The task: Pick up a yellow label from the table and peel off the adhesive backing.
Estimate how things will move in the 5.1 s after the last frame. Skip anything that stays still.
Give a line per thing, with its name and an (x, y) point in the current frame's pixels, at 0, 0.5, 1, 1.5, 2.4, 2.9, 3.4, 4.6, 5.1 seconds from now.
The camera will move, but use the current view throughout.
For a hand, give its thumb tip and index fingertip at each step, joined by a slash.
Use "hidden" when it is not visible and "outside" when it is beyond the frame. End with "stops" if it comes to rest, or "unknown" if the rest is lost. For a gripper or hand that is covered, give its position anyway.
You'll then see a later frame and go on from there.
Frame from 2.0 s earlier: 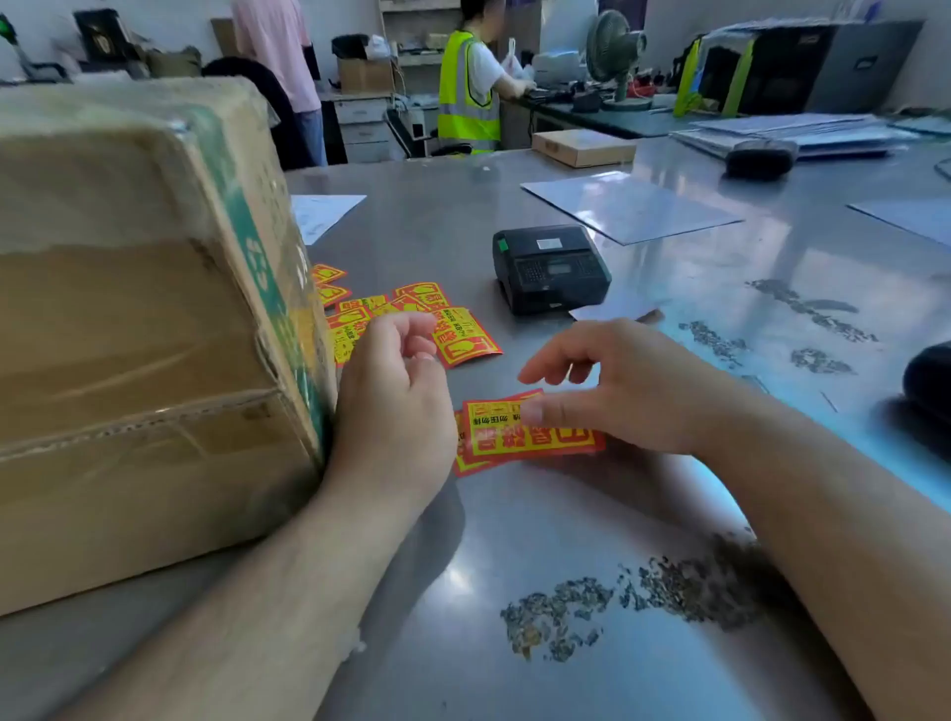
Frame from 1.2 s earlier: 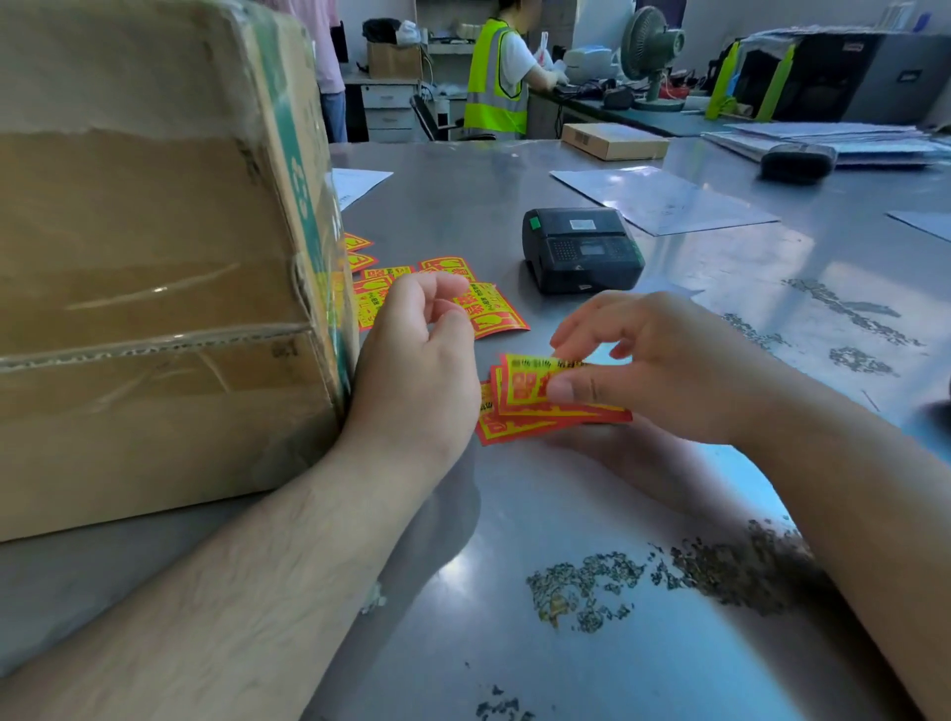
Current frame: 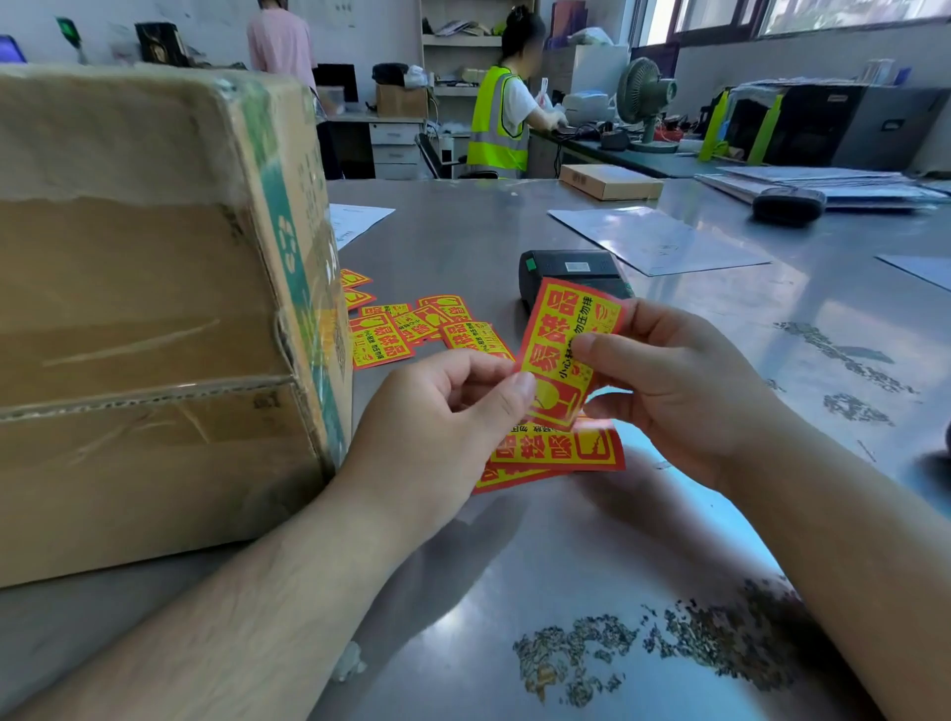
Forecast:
yellow and red fragile label: (566, 352) (574, 348) (597, 331) (566, 345) (531, 403) (539, 408) (544, 413) (541, 415) (545, 365)
left hand: (528, 369)/(531, 380) (514, 359)/(525, 380) (532, 376)/(561, 393) (526, 369)/(555, 382) (519, 368)/(533, 387) (531, 379)/(543, 404) (537, 388)/(539, 411) (532, 388)/(541, 411) (515, 381)/(519, 404)
right hand: (573, 346)/(565, 336) (575, 334)/(585, 330) (600, 317)/(595, 306) (565, 358)/(566, 316) (541, 368)/(519, 386) (564, 360)/(527, 387) (554, 370)/(536, 402) (553, 414)/(531, 393) (575, 350)/(572, 372)

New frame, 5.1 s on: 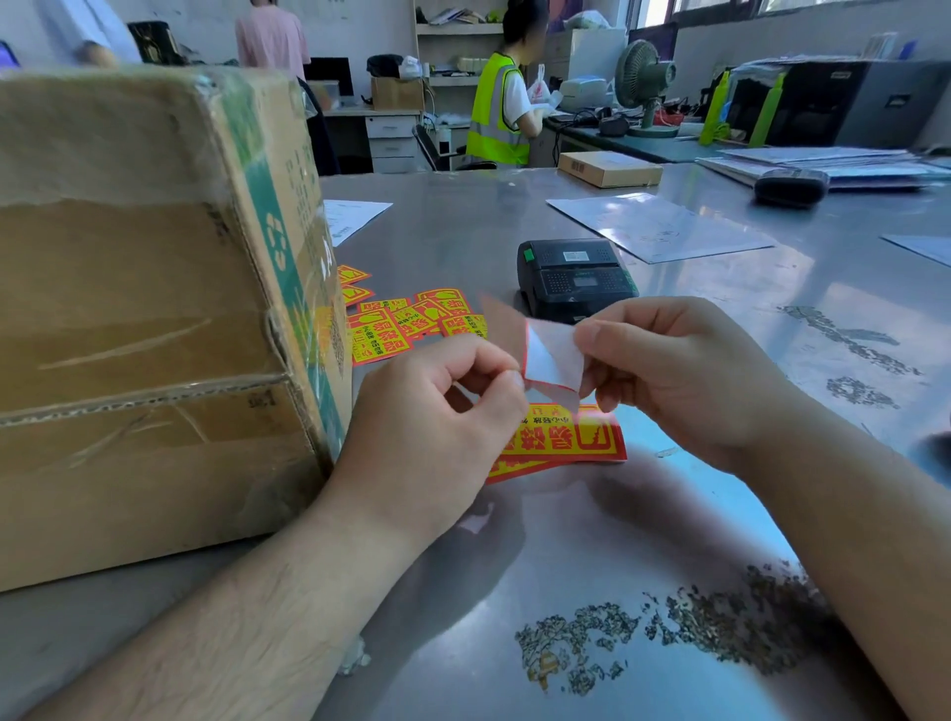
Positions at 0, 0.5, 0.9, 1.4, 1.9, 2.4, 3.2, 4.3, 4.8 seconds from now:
yellow and red fragile label: (544, 357) (526, 369) (534, 347) (538, 358) (544, 353) (569, 331) (537, 345) (519, 300) (524, 294)
white label backing paper: (551, 357) (495, 346) (485, 359) (462, 364) (429, 361) (415, 345) hidden (401, 366) (409, 375)
left hand: (515, 374)/(519, 397) (521, 329)/(517, 382) (490, 341)/(487, 368) (440, 365)/(455, 334) (429, 316)/(425, 339) (412, 354)/(445, 299) (568, 354)/(538, 345) (455, 304)/(463, 315) (473, 305)/(447, 306)
right hand: (574, 341)/(572, 363) (548, 348)/(526, 371) (569, 330)/(550, 353) (588, 330)/(555, 340) (600, 327)/(561, 339) (612, 311)/(611, 320) (560, 334)/(564, 359) (573, 307)/(575, 327) (588, 293)/(585, 315)

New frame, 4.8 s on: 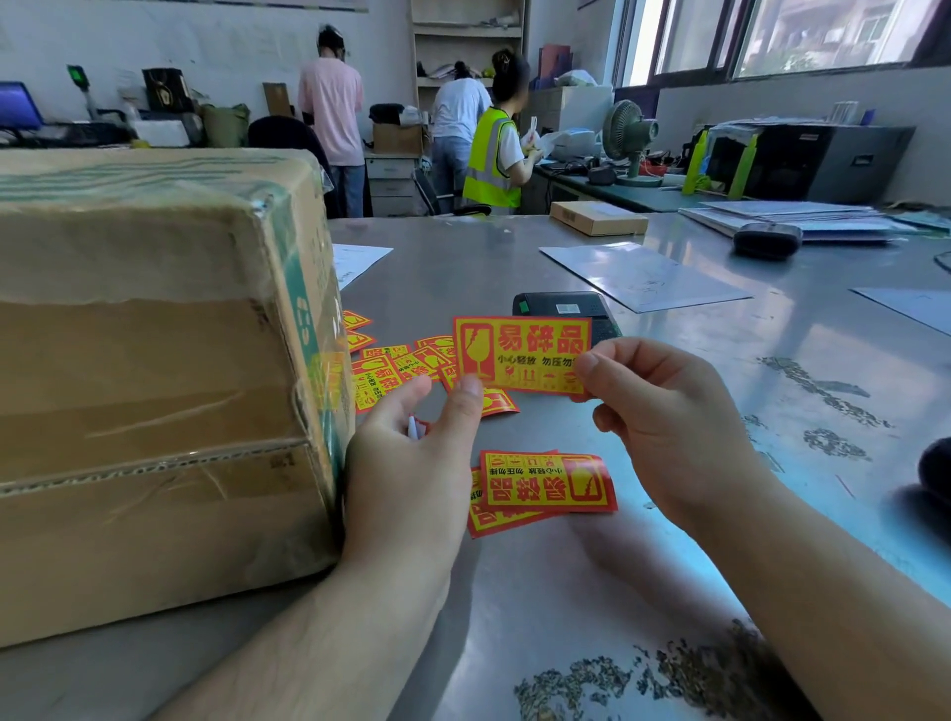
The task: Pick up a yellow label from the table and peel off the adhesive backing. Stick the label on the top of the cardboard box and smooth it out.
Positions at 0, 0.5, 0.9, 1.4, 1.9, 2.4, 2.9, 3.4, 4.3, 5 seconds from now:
yellow and red fragile label: (522, 355) (554, 311) (446, 86) hidden outside outside outside outside outside outside
white label backing paper: (413, 428) hidden hidden hidden outside hidden hidden hidden hidden hidden
left hand: (474, 365)/(449, 362) (452, 394)/(480, 350) (339, 313)/(415, 346) unknown
right hand: (579, 356)/(578, 376) (612, 328)/(603, 346) (564, 187)/(548, 201) outside outside outside outside outside outside outside

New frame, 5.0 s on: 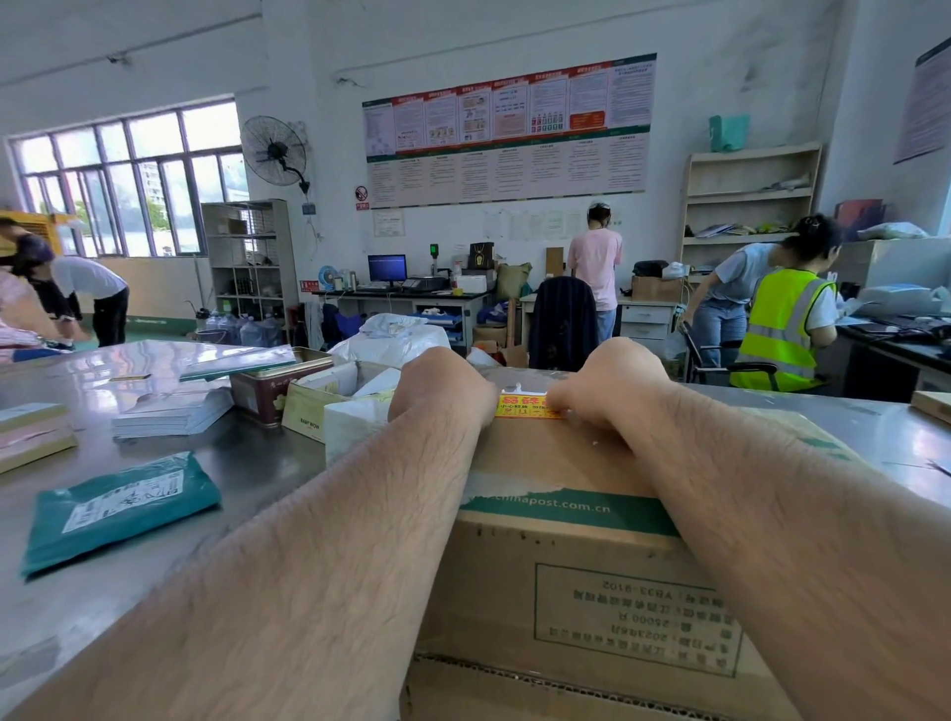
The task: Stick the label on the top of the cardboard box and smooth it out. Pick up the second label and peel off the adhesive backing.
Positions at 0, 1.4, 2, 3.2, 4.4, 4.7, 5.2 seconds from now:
yellow and red fragile label: (525, 404) (682, 492) hidden hidden hidden hidden hidden
left hand: (481, 375)/(454, 379) outside outside outside outside outside outside
right hand: (557, 395)/(587, 403) outside outside outside outside outside outside

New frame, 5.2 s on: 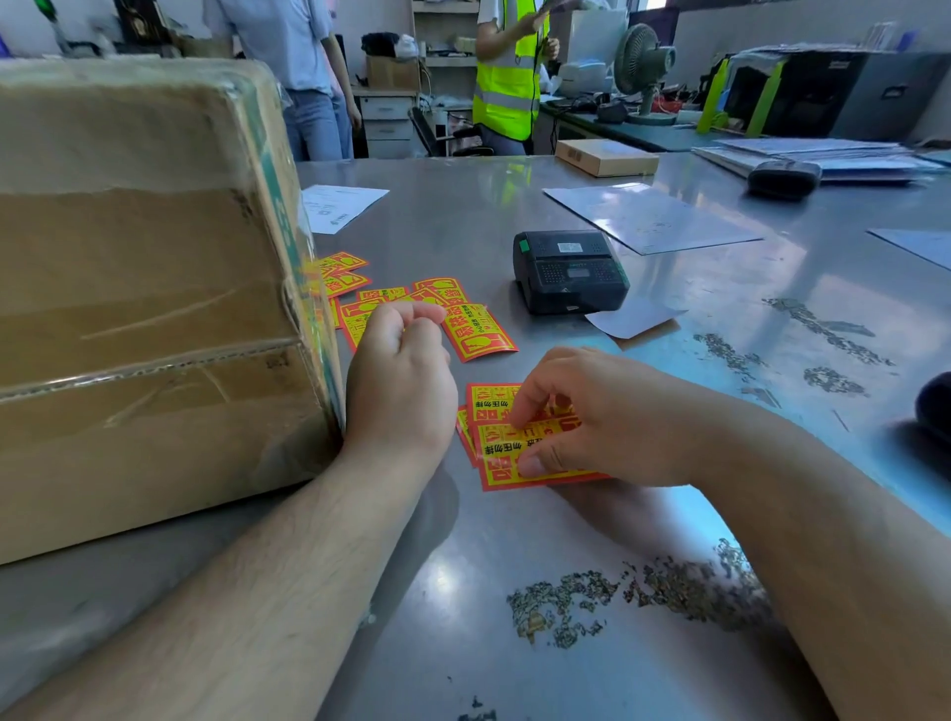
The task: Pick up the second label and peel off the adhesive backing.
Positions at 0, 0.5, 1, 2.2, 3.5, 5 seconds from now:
yellow and red fragile label: (547, 450) (547, 452) (549, 447) (588, 309) (533, 366) (525, 380)
left hand: (417, 320)/(449, 315) (420, 318)/(449, 316) (418, 318)/(447, 316) (465, 297)/(498, 318) (515, 336)/(528, 351) (510, 345)/(524, 357)
right hand: (510, 464)/(500, 412) (506, 460)/(485, 406) (512, 460)/(492, 399) (576, 301)/(593, 280) (542, 335)/(514, 341) (554, 355)/(504, 336)

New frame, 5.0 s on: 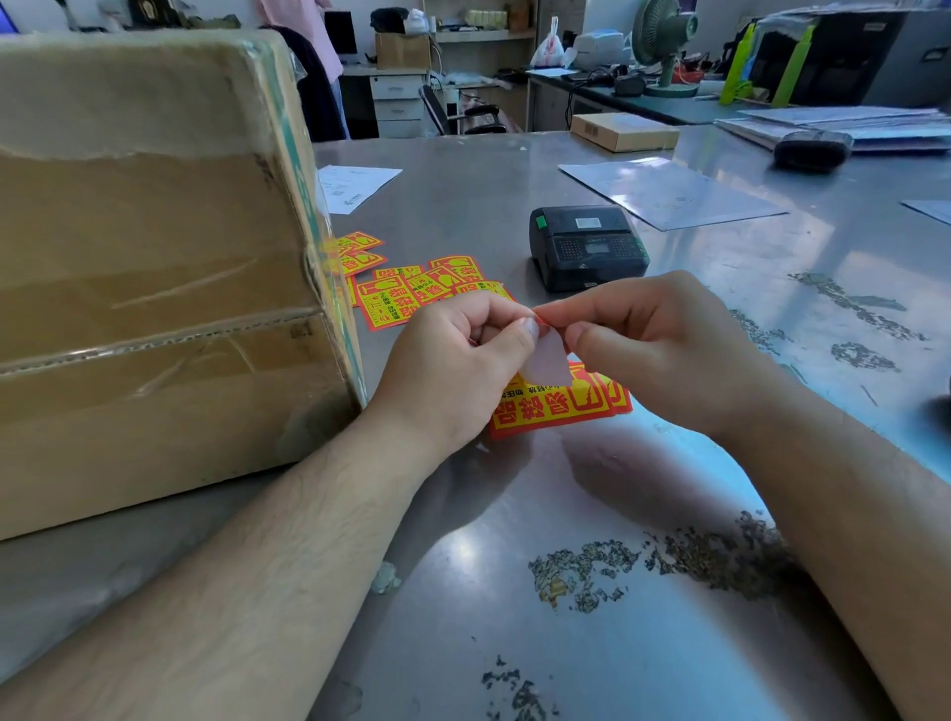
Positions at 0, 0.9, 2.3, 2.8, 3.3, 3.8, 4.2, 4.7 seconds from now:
right hand: (575, 329)/(523, 310) (572, 330)/(524, 316) (568, 344)/(528, 333) (567, 339)/(529, 323) (563, 339)/(528, 323) (566, 329)/(531, 335) (568, 326)/(533, 311) (565, 323)/(530, 312)

